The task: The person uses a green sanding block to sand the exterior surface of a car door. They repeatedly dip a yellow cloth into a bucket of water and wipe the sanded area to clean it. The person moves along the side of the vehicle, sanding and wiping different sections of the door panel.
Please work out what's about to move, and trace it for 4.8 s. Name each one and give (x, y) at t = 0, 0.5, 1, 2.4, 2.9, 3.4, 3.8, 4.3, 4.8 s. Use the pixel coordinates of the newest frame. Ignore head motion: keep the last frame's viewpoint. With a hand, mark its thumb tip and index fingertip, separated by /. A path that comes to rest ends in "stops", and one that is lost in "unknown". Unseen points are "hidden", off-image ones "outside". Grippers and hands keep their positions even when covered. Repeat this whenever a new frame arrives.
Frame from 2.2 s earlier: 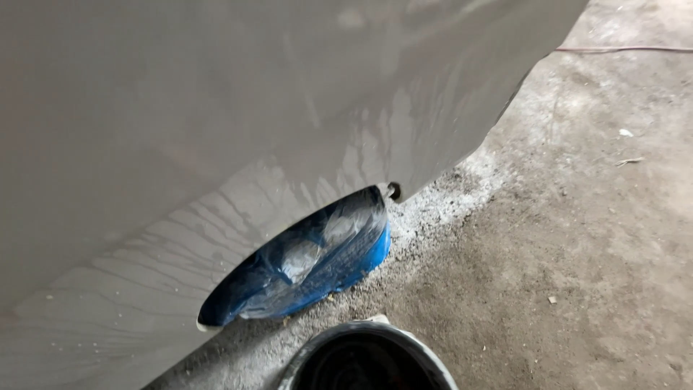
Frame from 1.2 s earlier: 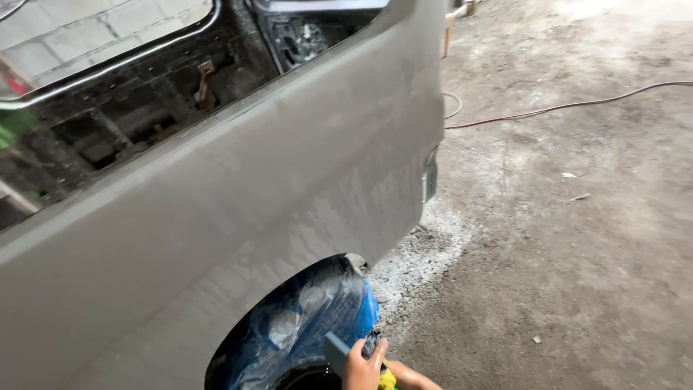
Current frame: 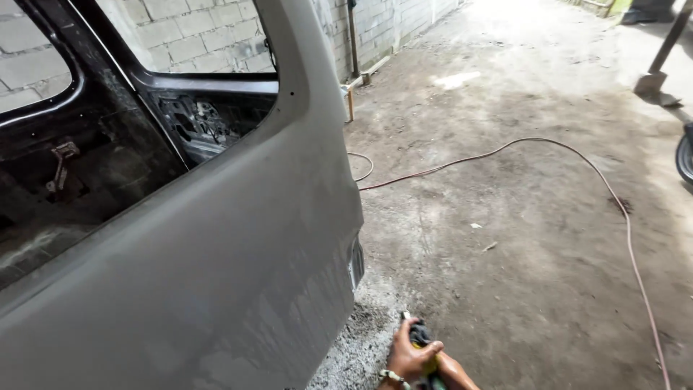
green sanding block: (422, 352) (366, 250) (391, 227) (349, 130) (338, 126) (337, 113) (336, 92) (330, 115) (357, 120)
yellow and grey cloth: (422, 344) (295, 197) hidden (317, 147) (317, 144) (321, 144) (321, 138) (326, 138) (330, 138)
left hand: (442, 348)/(420, 324) (308, 207)/(299, 187) (342, 117)/(343, 97) (320, 154)/(315, 130) (322, 154)/(315, 127) (324, 152)/(318, 131) (327, 143)/(314, 120) (332, 141)/(317, 116) (335, 138)/(321, 120)
right hand: (426, 360)/(419, 359) (365, 242)/(363, 237) (392, 226)/(387, 221) (342, 138)/(349, 115) (335, 142)/(343, 117) (333, 127)/(338, 101) (330, 104)/(336, 78) (334, 130)/(336, 100) (346, 133)/(352, 112)

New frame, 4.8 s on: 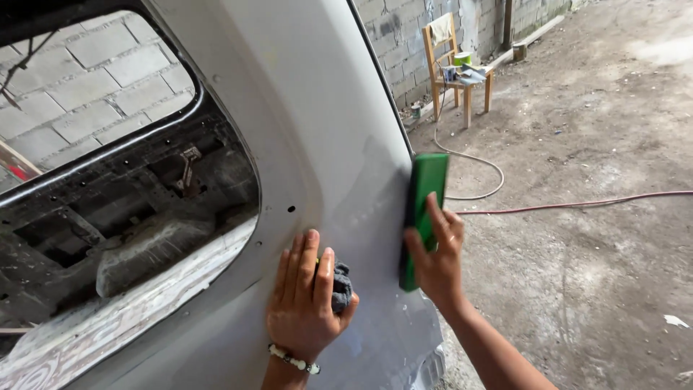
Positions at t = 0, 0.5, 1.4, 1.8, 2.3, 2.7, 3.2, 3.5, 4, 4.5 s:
green sanding block: (424, 221) (394, 248) (424, 288) (456, 301) (467, 367) (465, 367) (462, 369) (441, 353) outside (421, 382)
yellow and grey cloth: (338, 288) (340, 289) (340, 286) (427, 214) (447, 342) outside (339, 281) (410, 273) (366, 335) outside
left hand: (352, 285)/(327, 248) (352, 284)/(328, 247) (356, 283)/(333, 244) (428, 201)/(423, 168) (448, 336)/(452, 331) outside/(490, 374) (332, 261)/(327, 227) (412, 260)/(407, 230) (358, 317)/(373, 301) outside/(242, 366)
right hand: (398, 242)/(417, 204) (386, 284)/(397, 247) (411, 302)/(431, 268) (450, 314)/(473, 281) (462, 367)/(476, 348) unknown

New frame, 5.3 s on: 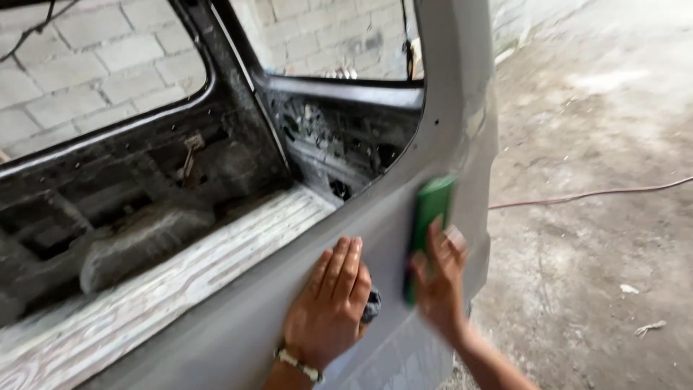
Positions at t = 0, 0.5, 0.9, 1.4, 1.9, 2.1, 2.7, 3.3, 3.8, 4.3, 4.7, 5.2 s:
green sanding block: (429, 241) (454, 207) (463, 186) (480, 190) (442, 274) (481, 255) (424, 304) (461, 228) (359, 262) (397, 222) (377, 224) (335, 282)
yellow and grey cloth: (368, 304) (377, 288) (400, 274) (411, 262) (415, 259) (420, 263) (426, 261) (388, 360) (351, 357) (358, 357) (359, 355) (358, 362)
left hand: (364, 293)/(362, 259) (370, 279)/(367, 249) (390, 262)/(388, 235) (403, 264)/(401, 226) (405, 246)/(405, 216) (408, 249)/(408, 218) (416, 244)/(413, 216) (384, 342)/(388, 329) (350, 348)/(344, 330) (350, 349)/(346, 329) (354, 345)/(348, 327) (355, 345)/(347, 329)
right hand: (417, 258)/(435, 223) (444, 218)/(461, 186) (451, 194)/(473, 161) (466, 195)/(491, 167) (433, 275)/(463, 248) (478, 249)/(497, 234) (407, 319)/(437, 286) (435, 237)/(459, 204) (352, 299)/(360, 270) (385, 252)/(397, 221) (369, 261)/(378, 227) (340, 315)/(339, 293)

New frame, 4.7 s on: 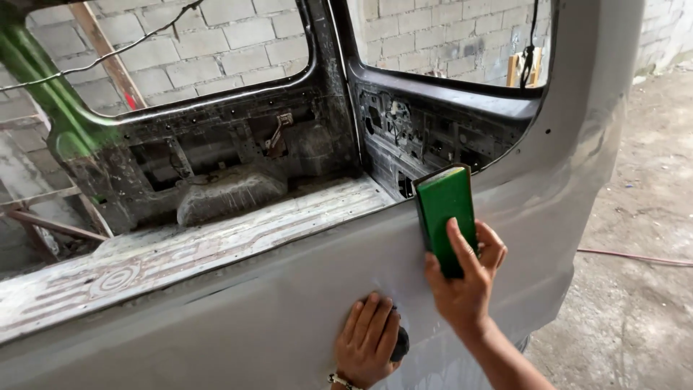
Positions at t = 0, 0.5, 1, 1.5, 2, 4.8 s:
green sanding block: (447, 222) (393, 265) (454, 249) (420, 299) (500, 296) (432, 346)
yellow and grey cloth: (397, 341) (395, 348) (395, 335) (401, 340) (402, 349) outside
left hand: (395, 331)/(394, 313) (395, 331)/(392, 314) (396, 332)/(390, 323) (399, 333)/(396, 322) (399, 341)/(400, 331) (448, 375)/(437, 360)
right hand: (431, 255)/(448, 224) (391, 297)/(395, 275) (426, 288)/(429, 268) (444, 300)/(449, 285) (466, 310)/(497, 289) outside

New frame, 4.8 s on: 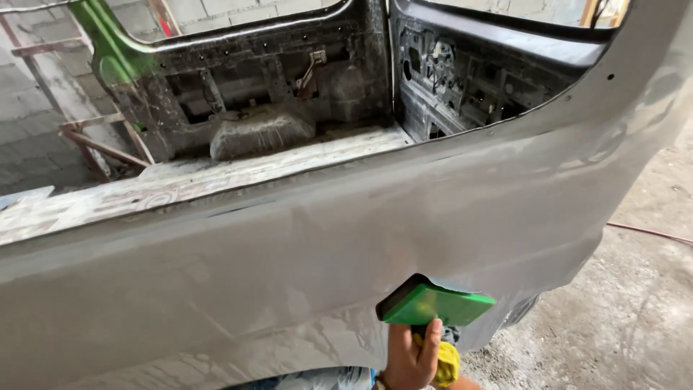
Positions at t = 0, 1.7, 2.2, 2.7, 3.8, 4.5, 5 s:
green sanding block: (435, 303) (625, 305) outside (653, 345) (624, 218) (583, 148) (591, 119)
yellow and grey cloth: (443, 358) hidden outside (632, 360) (660, 207) (642, 118) (647, 67)
right hand: (442, 377)/(431, 356) (627, 299)/(633, 295) outside (654, 344)/(663, 346) (628, 207)/(610, 205) (595, 147)/(577, 141) (588, 123)/(580, 101)

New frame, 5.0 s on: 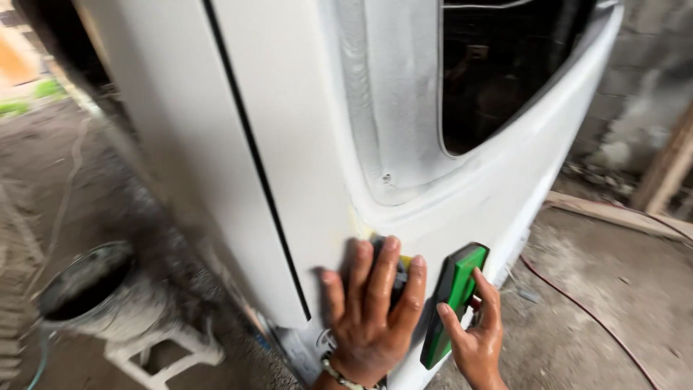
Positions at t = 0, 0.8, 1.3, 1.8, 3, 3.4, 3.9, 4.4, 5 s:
green sanding block: (454, 305) (319, 283) (286, 318) (300, 277) (400, 323) (398, 334) (296, 111) (250, 43) (312, 189)
yellow and grey cloth: (395, 271) (261, 371) (267, 364) (268, 366) (300, 377) (315, 361) (255, 380) (265, 345) (263, 351)
left hand: (416, 287)/(419, 260) (282, 364)/(255, 342) (292, 370)/(255, 345) (288, 374)/(254, 348) (331, 314)/(311, 270) (337, 306)/(315, 268) (269, 382)/(251, 339) (279, 345)/(258, 325) (280, 347)/(255, 331)
right hand: (441, 305)/(475, 271) (296, 316)/(299, 276) (279, 332)/(271, 301) (287, 309)/(285, 269) (373, 352)/(402, 311) (372, 359)/(399, 320) (264, 169)/(252, 78) (237, 117)/outside (291, 230)/(289, 163)

